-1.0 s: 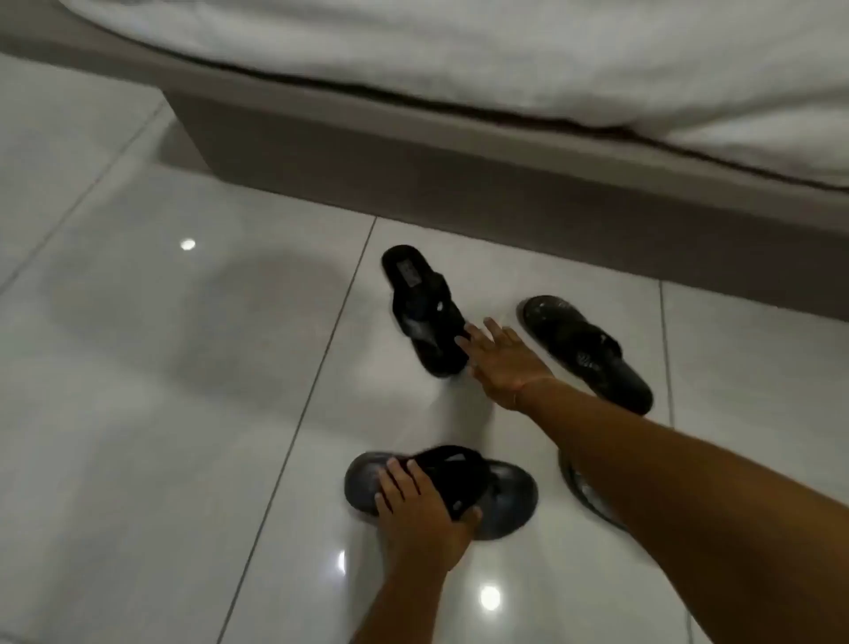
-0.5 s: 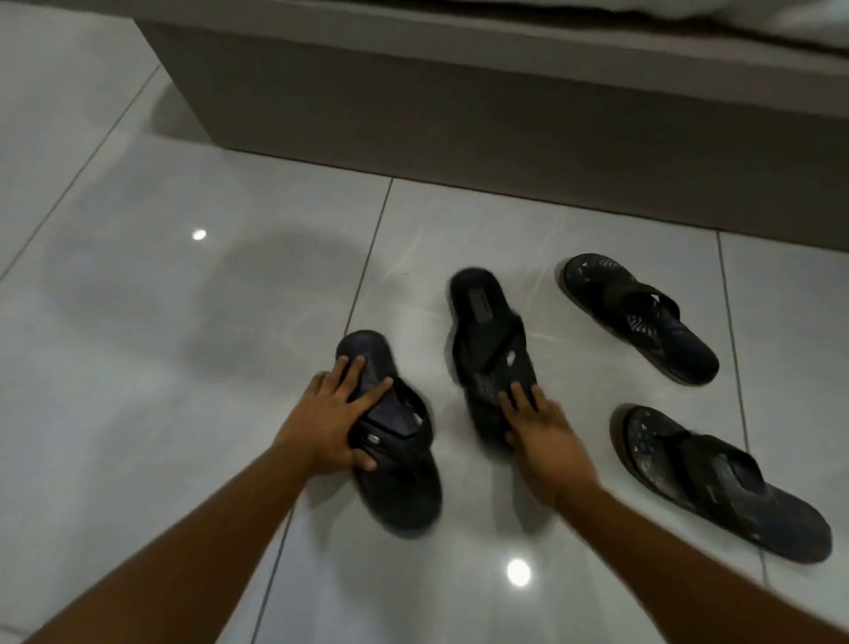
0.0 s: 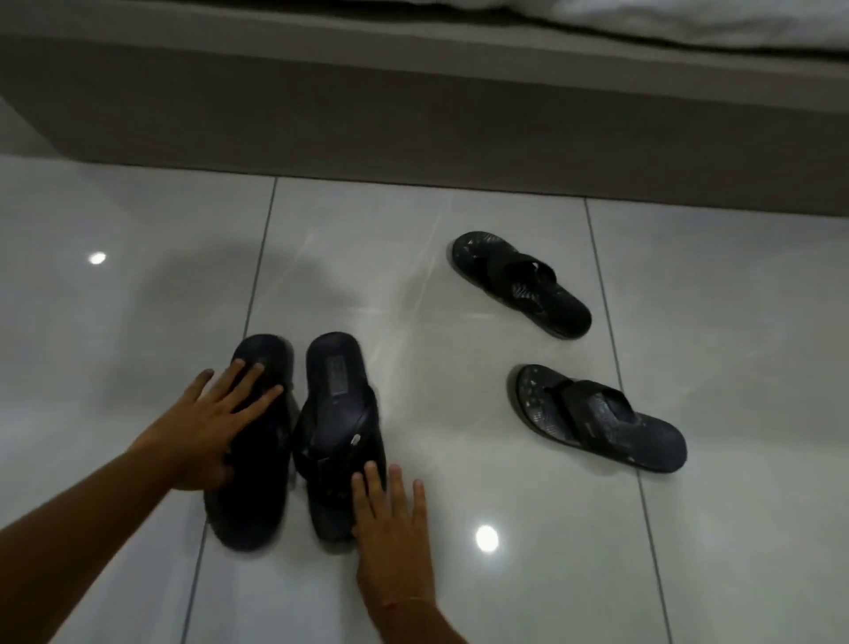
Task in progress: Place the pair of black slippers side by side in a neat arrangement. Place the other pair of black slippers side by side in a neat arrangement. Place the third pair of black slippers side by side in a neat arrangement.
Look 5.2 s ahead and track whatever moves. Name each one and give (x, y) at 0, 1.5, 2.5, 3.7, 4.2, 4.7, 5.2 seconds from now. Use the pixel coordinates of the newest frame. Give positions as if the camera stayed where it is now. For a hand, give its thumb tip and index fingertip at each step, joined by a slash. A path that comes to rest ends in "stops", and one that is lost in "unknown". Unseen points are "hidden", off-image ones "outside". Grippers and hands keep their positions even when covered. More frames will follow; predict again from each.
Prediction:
black slipper with grey heel label: (252, 442) (252, 435) (252, 435) (207, 454) (69, 470) (100, 437) (94, 461)
black slipper with grey heel label: (341, 436) (339, 431) (339, 431) (294, 451) (158, 465) (189, 436) (185, 463)
black slipper with white speckles: (520, 283) (539, 389) (698, 445) hidden hidden hidden (682, 438)
black slipper with white speckles: (598, 418) (584, 425) (738, 444) hidden hidden hidden (751, 447)
left hand: (230, 482)/(269, 383) (558, 435)/(547, 400) (686, 509)/(686, 424) (184, 522)/(216, 434) (43, 555)/(83, 452) (80, 520)/(122, 414) (444, 497)/(438, 411)
right hand: (365, 543)/(367, 480) (589, 459)/(577, 428) (768, 529)/(744, 448) (306, 529)/(301, 444) (167, 528)/(172, 452) (193, 508)/(205, 422) (612, 502)/(613, 429)

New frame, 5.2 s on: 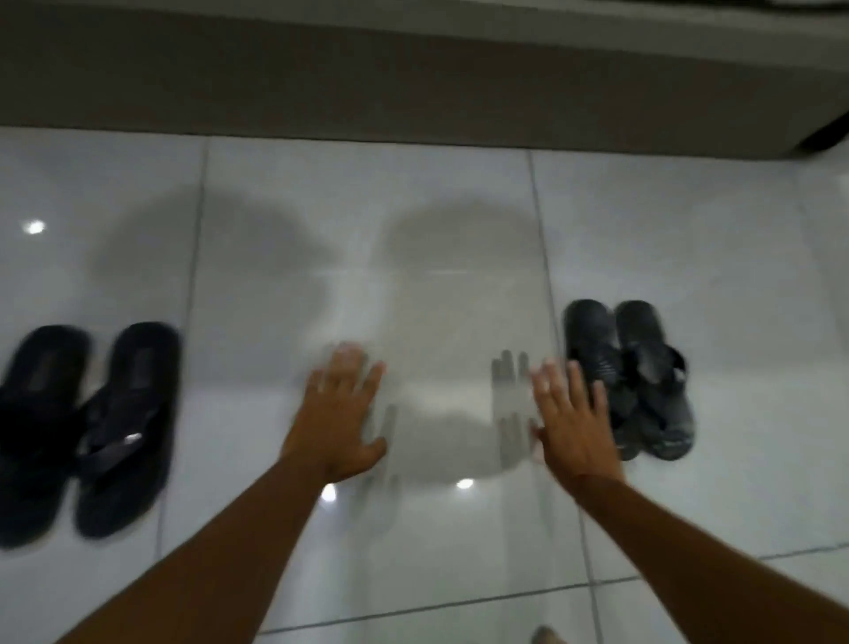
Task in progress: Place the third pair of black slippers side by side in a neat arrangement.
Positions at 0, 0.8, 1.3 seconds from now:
black slipper with white speckles: (600, 374) (608, 396) (619, 402)
black slipper with white speckles: (654, 378) (653, 396) (662, 398)
left hand: (386, 440)/(380, 365) (588, 438)/(585, 376) (607, 436)/(602, 367)
right hand: (540, 434)/(541, 371) (655, 444)/(637, 376) (666, 443)/(646, 371)

